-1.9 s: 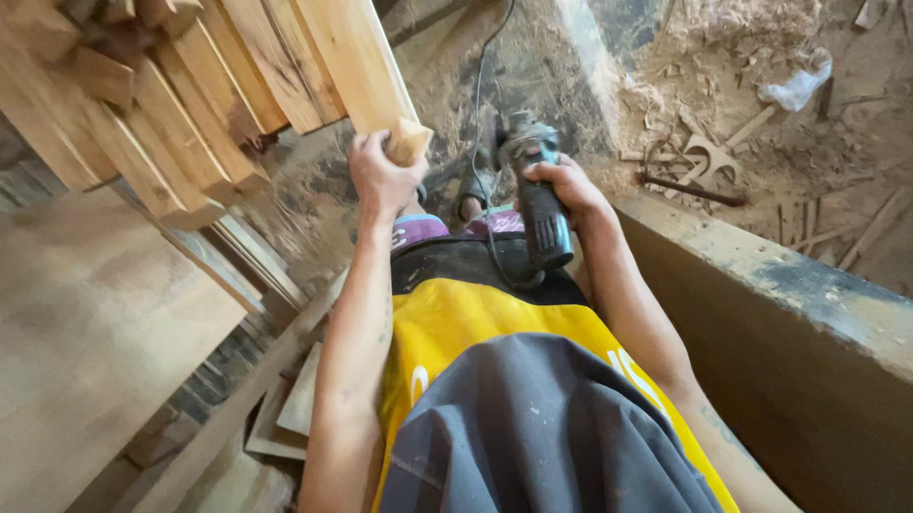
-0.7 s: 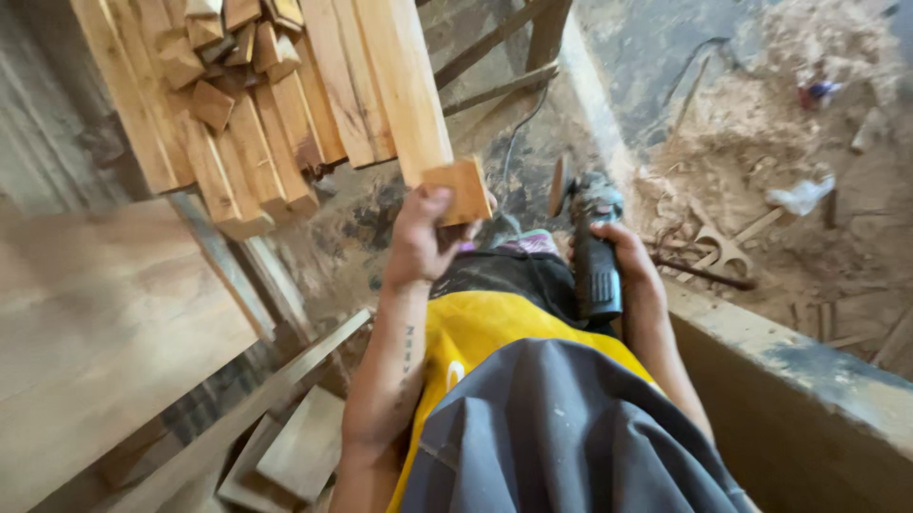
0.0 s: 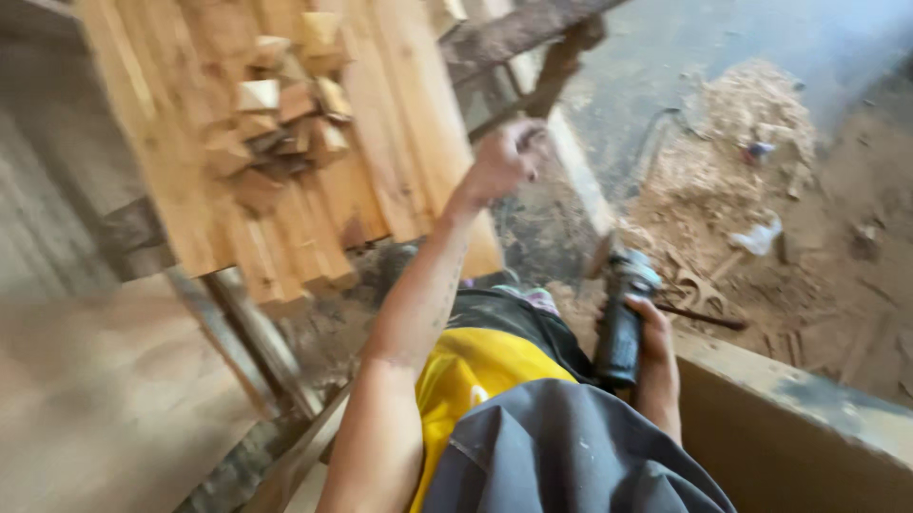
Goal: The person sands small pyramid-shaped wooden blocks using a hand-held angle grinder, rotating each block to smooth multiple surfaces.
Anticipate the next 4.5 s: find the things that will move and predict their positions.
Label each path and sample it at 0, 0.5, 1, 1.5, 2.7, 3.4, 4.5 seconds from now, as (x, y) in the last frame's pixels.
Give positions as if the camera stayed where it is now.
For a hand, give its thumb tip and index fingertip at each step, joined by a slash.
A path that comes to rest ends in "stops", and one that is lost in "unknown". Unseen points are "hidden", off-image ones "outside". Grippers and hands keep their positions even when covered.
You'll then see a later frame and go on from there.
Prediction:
angle grinder: (622, 311) (631, 360) (638, 376) (668, 330) (550, 291) (559, 295) (569, 292)
pyramid wooden block: hidden hidden hidden (492, 241) (499, 262) stops
left hand: (548, 136)/(545, 122) (370, 103)/(344, 71) (421, 134)/(394, 94) (496, 264)/(478, 227) (494, 279)/(489, 247) stops
right hand: (632, 298)/(607, 299) (651, 376)/(623, 340) (666, 406)/(626, 351) (672, 360)/(647, 315) (537, 317)/(576, 266) (544, 317)/(581, 270) (557, 311)/(597, 270)

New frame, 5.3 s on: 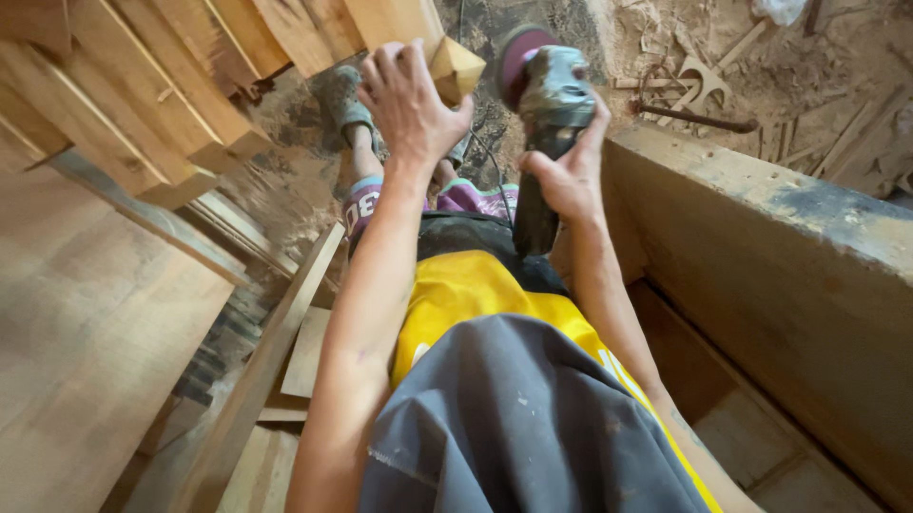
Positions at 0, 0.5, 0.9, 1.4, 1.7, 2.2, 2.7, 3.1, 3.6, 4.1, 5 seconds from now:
angle grinder: (551, 125) (562, 122) (518, 115) (530, 114) (519, 110) (546, 118) (529, 116) (523, 112) (519, 112) (523, 112) (540, 117)
left hand: (456, 99)/(412, 48) (449, 110)/(424, 52) (440, 111)/(428, 60) (440, 110)/(427, 59) (444, 111)/(431, 58) (446, 103)/(396, 58) (439, 111)/(423, 65) (441, 111)/(422, 63) (437, 110)/(423, 62) (438, 106)/(423, 59) (447, 102)/(420, 58)
right hand: (531, 158)/(591, 86) (541, 155)/(606, 80) (504, 152)/(554, 71) (512, 148)/(566, 72) (508, 151)/(556, 70) (525, 148)/(582, 77) (513, 153)/(565, 72) (509, 151)/(560, 73) (510, 147)/(557, 68) (510, 152)/(560, 73) (521, 150)/(573, 75)

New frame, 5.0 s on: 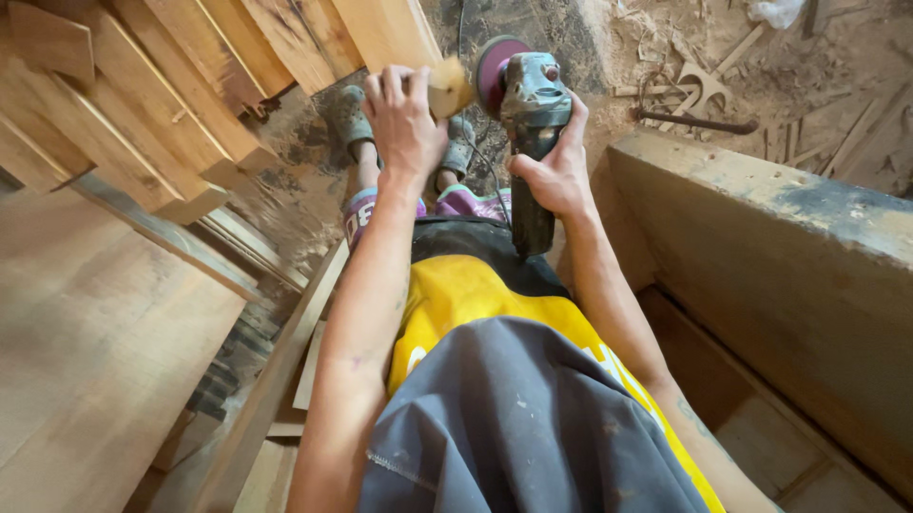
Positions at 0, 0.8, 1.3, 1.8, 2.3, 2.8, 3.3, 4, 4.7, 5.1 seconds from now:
angle grinder: (534, 125) (526, 126) (532, 121) (539, 121) (512, 125) (544, 128) (563, 147) (542, 147) (522, 138) (519, 143)
pyramid wooden block: (448, 87) (450, 91) (451, 89) (438, 82) (441, 91) (445, 90) (445, 95) (448, 89) (430, 97) (432, 97)
left hand: (445, 114)/(418, 72) (439, 115)/(425, 76) (431, 118)/(426, 73) (447, 113)/(406, 81) (440, 117)/(429, 72) (431, 112)/(424, 60) (432, 118)/(429, 60) (447, 122)/(428, 73) (410, 121)/(409, 72) (406, 122)/(406, 77)
right hand: (516, 157)/(565, 85) (508, 157)/(560, 84) (513, 154)/(564, 84) (519, 153)/(577, 83) (498, 160)/(543, 81) (527, 157)/(579, 92) (570, 153)/(560, 119) (541, 148)/(530, 125) (521, 133)/(510, 115) (513, 135)/(501, 121)

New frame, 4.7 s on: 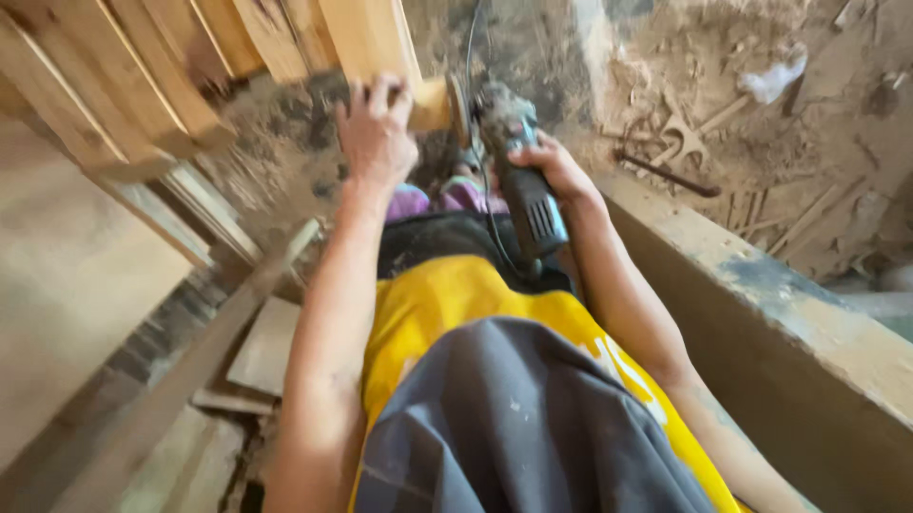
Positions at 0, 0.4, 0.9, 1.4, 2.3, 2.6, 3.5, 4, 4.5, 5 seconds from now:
angle grinder: (516, 160) (513, 164) (513, 155) (515, 149) (543, 172) (535, 174) (523, 155) (523, 155) (540, 168) (528, 170)
pyramid wooden block: (431, 104) (433, 104) (428, 99) (429, 101) (413, 114) (436, 100) (442, 100) (443, 100) (418, 87) (431, 98)
left hand: (407, 125)/(413, 76) (402, 125)/(409, 80) (405, 124)/(405, 79) (403, 128)/(406, 85) (421, 138)/(390, 110) (429, 130)/(418, 77) (425, 122)/(426, 86) (430, 127)/(427, 87) (442, 113)/(390, 72) (428, 127)/(410, 82)
right hand: (517, 155)/(507, 134) (509, 156)/(498, 139) (510, 145)/(504, 124) (509, 141)/(506, 116) (538, 160)/(534, 145) (533, 163)/(525, 144) (519, 144)/(515, 120) (516, 143)/(515, 120) (531, 154)/(527, 138) (525, 157)/(521, 131)

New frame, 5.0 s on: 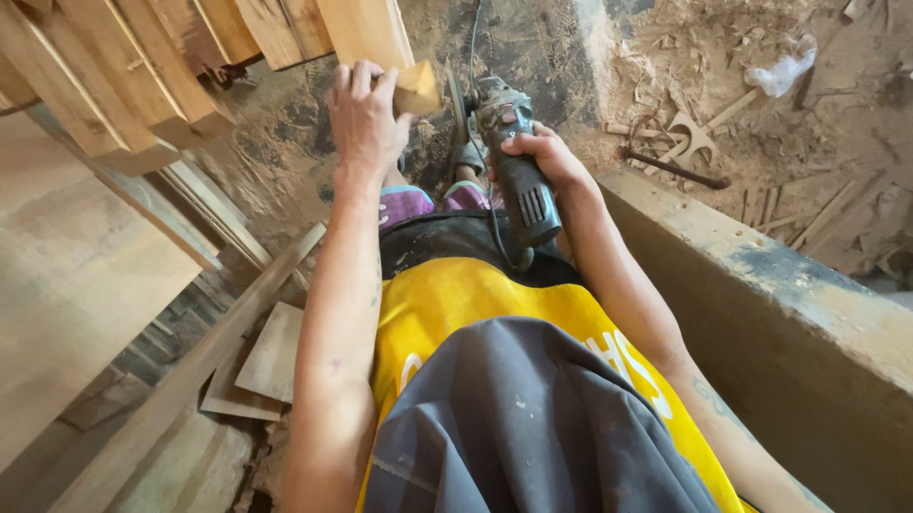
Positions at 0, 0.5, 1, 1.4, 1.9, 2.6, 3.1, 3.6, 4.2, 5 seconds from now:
angle grinder: (514, 160) (514, 150) (512, 138) (516, 148) (518, 159) (517, 157) (513, 150) (513, 153) (516, 163) (585, 139)
left hand: (414, 117)/(395, 72) (410, 117)/(401, 79) (405, 111)/(402, 82) (410, 116)/(400, 82) (416, 114)/(395, 79) (410, 116)/(397, 66) (411, 115)/(404, 75) (413, 116)/(404, 76) (415, 115)/(402, 75) (427, 132)/(400, 85)
right hand: (509, 145)/(506, 122) (503, 138)/(498, 119) (500, 124)/(500, 103) (501, 132)/(497, 107) (505, 143)/(506, 120) (511, 137)/(507, 119) (501, 134)/(495, 119) (502, 134)/(496, 113) (501, 145)/(503, 122) (588, 131)/(576, 113)

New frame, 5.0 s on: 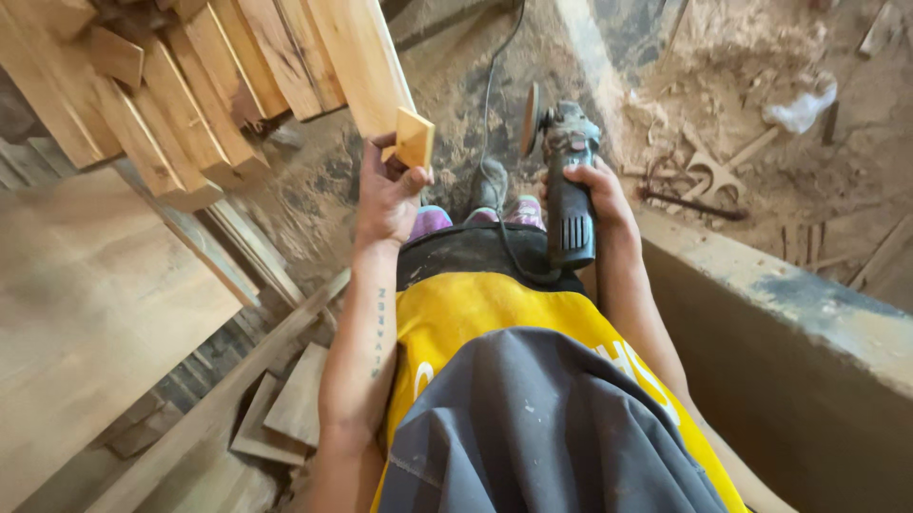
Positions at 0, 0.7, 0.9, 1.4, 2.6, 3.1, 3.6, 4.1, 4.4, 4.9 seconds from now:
angle grinder: (568, 178) (573, 185) (578, 190) (587, 265) (619, 235) (595, 198) (489, 164) (479, 160) stops
reddish pyramid wooden block: hidden outside outside hidden (330, 94) (369, 131) (371, 115) (389, 121) (397, 123) (398, 127)
left hand: (420, 172)/(399, 137) outside outside outside (348, 103)/(323, 88) (375, 152)/(351, 148) (394, 157)/(371, 111) (416, 159)/(388, 118) stops
right hand: (569, 170)/(558, 156) (578, 173)/(560, 167) (592, 181)/(577, 162) (591, 291)/(586, 243) (633, 279)/(606, 222) (595, 236)/(579, 185) (475, 213)/(500, 153) (466, 197)/(503, 128) stops

